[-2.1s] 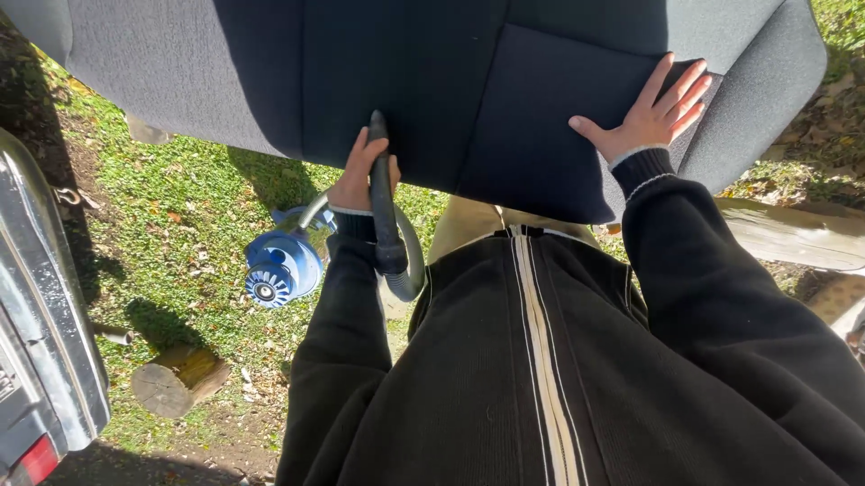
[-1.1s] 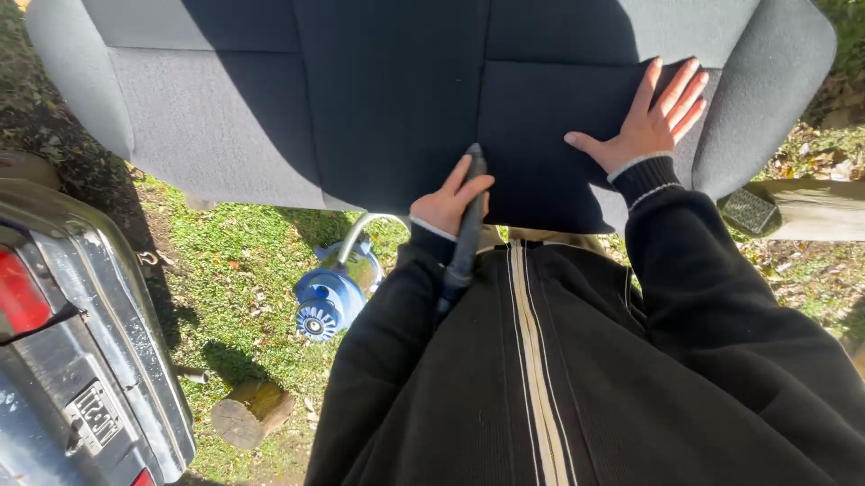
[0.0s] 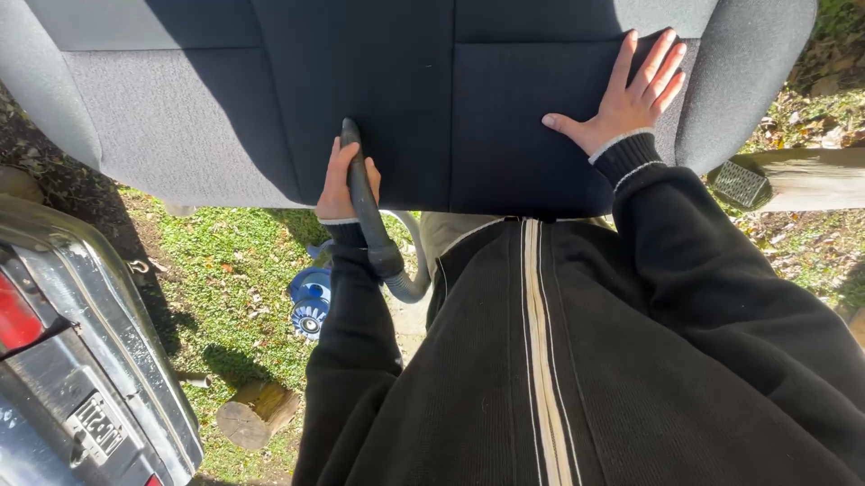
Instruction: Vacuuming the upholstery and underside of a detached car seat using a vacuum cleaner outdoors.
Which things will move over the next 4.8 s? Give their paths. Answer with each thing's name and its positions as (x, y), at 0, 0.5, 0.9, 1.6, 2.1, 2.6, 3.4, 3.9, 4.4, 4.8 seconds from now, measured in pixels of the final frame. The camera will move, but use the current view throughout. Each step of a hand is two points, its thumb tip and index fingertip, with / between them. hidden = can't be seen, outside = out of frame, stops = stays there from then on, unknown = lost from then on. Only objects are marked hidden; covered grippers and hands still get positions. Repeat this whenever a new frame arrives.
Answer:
gray vacuum hose with nozzle: (364, 200) (393, 195) (392, 187) (375, 176) (372, 170) (431, 160) (411, 132) (471, 126) (436, 111) (424, 96)
left hand: (371, 166)/(355, 148) (402, 161)/(395, 142) (399, 159)/(391, 132) (381, 139)/(370, 114) (374, 128)/(359, 102) (440, 126)/(438, 96) (415, 102)/(411, 66) (453, 94)/(480, 64) (446, 70)/(452, 41) (427, 63)/(435, 24)
right hand: (548, 113)/(632, 37) (548, 111)/(630, 33) (551, 108)/(635, 29) (547, 114)/(631, 32) (548, 119)/(634, 40) (542, 126)/(626, 49) stops

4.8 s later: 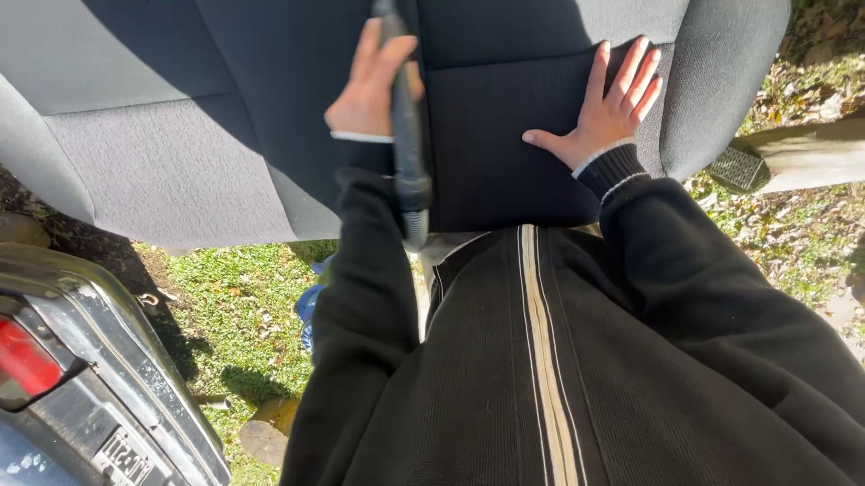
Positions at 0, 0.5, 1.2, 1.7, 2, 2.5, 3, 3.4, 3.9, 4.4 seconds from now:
gray vacuum hose with nozzle: (407, 111) (324, 106) (402, 69) (298, 42) (349, 30) (255, 20) (324, 5) (324, 2) outside outside
left hand: (408, 78)/(411, 42) (327, 61)/(303, 26) (414, 37)/outside outside outside outside outside outside outside outside
right hand: (530, 133)/(604, 51) (521, 131)/(604, 46) (524, 132)/(604, 46) (522, 130)/(603, 42) (519, 130)/(602, 43) (520, 127)/(599, 31) (524, 124)/(603, 29) (527, 121)/(602, 28) (526, 118)/(605, 26) (528, 119)/(609, 28)

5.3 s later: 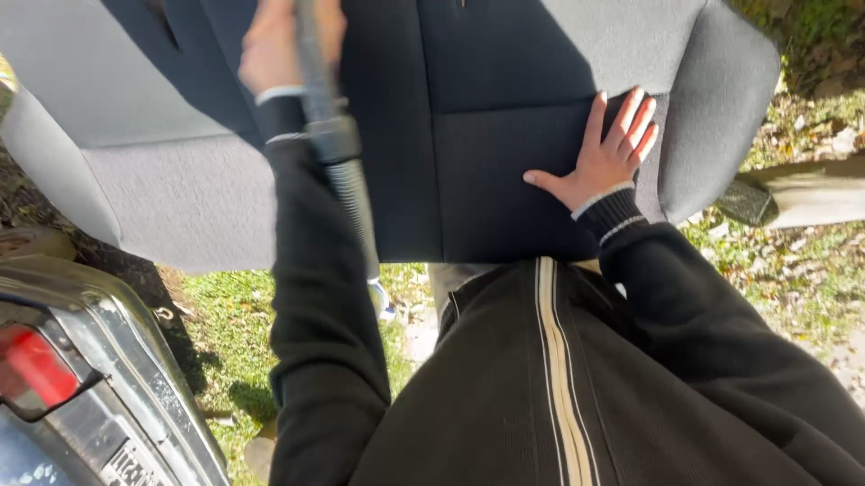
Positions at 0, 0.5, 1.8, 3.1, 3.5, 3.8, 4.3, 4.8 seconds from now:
gray vacuum hose with nozzle: (315, 68) (224, 93) (141, 64) (154, 86) (159, 78) (212, 91) (202, 98) (238, 99)
left hand: (292, 24)/(291, 12) (233, 39)/(204, 14) outside (164, 32)/(150, 11) (150, 5)/(159, 7) (230, 33)/outside (201, 41)/(164, 12) (207, 38)/(224, 39)

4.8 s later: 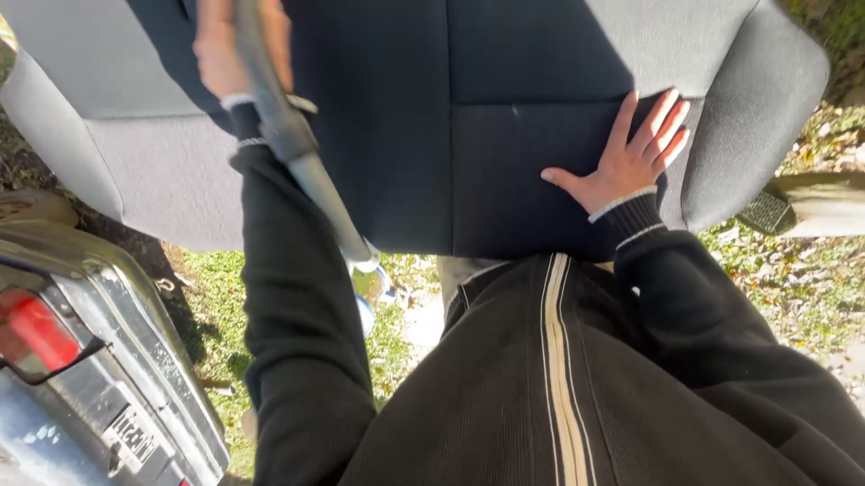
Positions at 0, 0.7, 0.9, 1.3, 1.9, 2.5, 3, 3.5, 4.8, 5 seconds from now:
gray vacuum hose with nozzle: (261, 70) (283, 95) (252, 77) (271, 58) (282, 39) (328, 77) (250, 90) (274, 97) (389, 78) (318, 79)
left hand: (232, 2)/(250, 5) (283, 19)/outside (274, 5)/outside outside outside (331, 15)/outside (237, 19)/outside (320, 136)/(257, 107) (397, 134)/(376, 93) (356, 124)/(310, 88)
right hand: (544, 169)/(636, 100) (539, 164)/(637, 89) (540, 165)/(634, 89) (537, 169)/(630, 96) (542, 159)/(632, 85) (538, 170)/(631, 84) (542, 160)/(639, 71) (541, 160)/(638, 67) (465, 177)/(479, 106) (464, 168)/(483, 106)

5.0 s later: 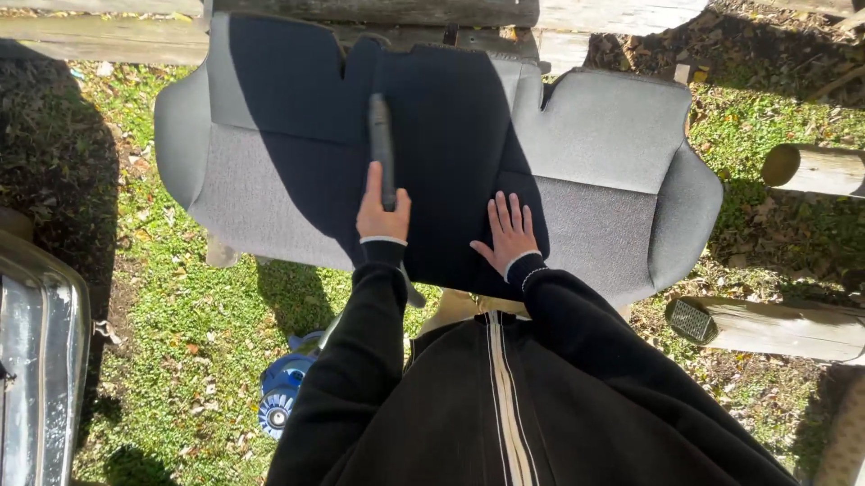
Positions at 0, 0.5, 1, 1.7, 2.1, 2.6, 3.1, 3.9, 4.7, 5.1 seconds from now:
gray vacuum hose with nozzle: (384, 155) (363, 155) (347, 173) (343, 172) (348, 123) (349, 192) (345, 117) (386, 125) (381, 145) (352, 151)
left hand: (401, 190)/(377, 160) (377, 184)/(354, 157) (355, 202)/(333, 176) (351, 201)/(331, 173) (356, 152)/(335, 124) (357, 229)/(335, 200) (350, 153)/(329, 119) (389, 163)/(373, 126) (386, 179)/(367, 151) (364, 182)/(340, 159)
right hand: (470, 242)/(491, 201) (468, 239)/(486, 201) (465, 241)/(482, 202) stops

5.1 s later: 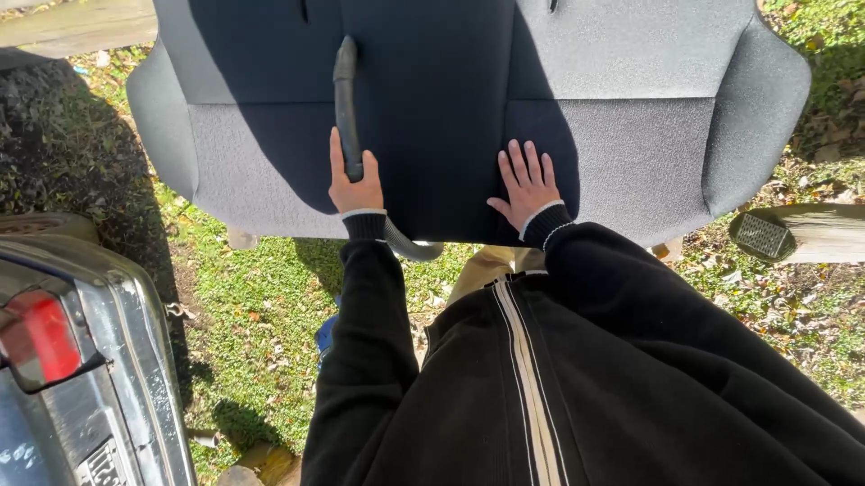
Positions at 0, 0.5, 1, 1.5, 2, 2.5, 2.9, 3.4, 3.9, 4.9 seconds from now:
gray vacuum hose with nozzle: (346, 115) (357, 125) (389, 136) (416, 151) (390, 151) (382, 136) (425, 122) (452, 102) (447, 54) (376, 98)
gray car bench seat: (432, 103) (432, 103) (432, 103) (432, 103) (432, 103) (432, 103) (432, 103) (432, 103) (432, 103) (412, 122)
left hand: (367, 149)/(334, 127) (373, 162)/(342, 138) (400, 176)/(375, 146) (421, 196)/(401, 166) (410, 194)/(382, 166) (403, 172)/(373, 144) (435, 168)/(412, 138) (452, 153)/(435, 118) (445, 110)/(432, 60) (397, 152)/(360, 115)
right hand: (489, 200)/(502, 152) (492, 198)/(504, 151) (493, 198)/(506, 151) (493, 195)/(508, 148) (494, 194)/(509, 146) (495, 193)/(510, 146) (491, 193)/(506, 147) (488, 206)/(493, 156) (490, 205)/(491, 155) (572, 33)/outside

